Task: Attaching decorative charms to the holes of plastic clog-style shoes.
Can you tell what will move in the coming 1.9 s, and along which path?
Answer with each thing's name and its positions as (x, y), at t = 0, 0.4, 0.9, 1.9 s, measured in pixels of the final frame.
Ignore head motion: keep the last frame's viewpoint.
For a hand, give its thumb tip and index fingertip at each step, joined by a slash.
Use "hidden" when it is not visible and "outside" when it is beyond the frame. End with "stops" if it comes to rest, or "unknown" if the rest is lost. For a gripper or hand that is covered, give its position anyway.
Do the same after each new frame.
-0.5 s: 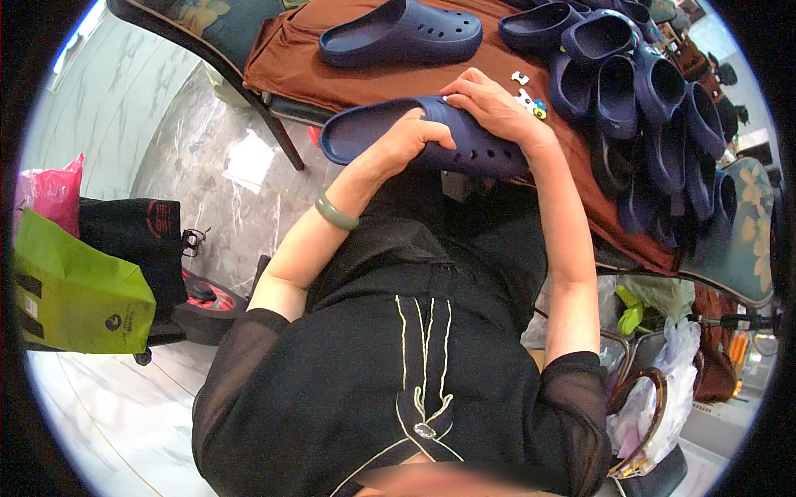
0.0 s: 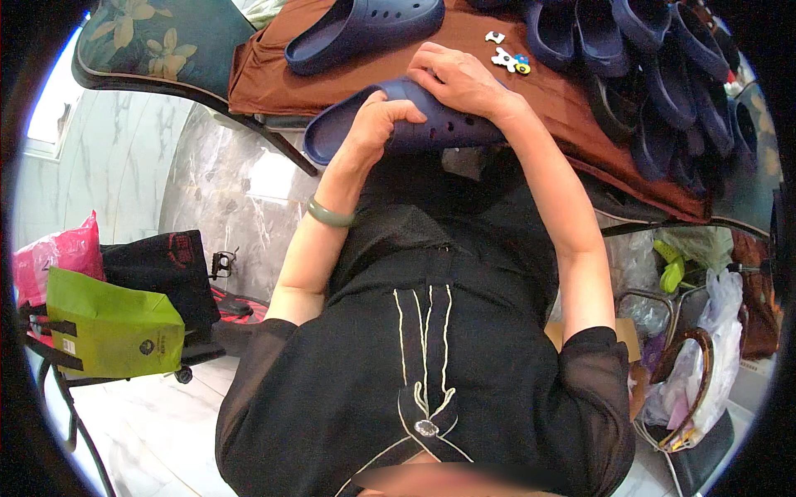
right hand: (414, 75)/(418, 71) (397, 78)/(416, 73) (478, 29)/(501, 39) (511, 52)/(514, 48)

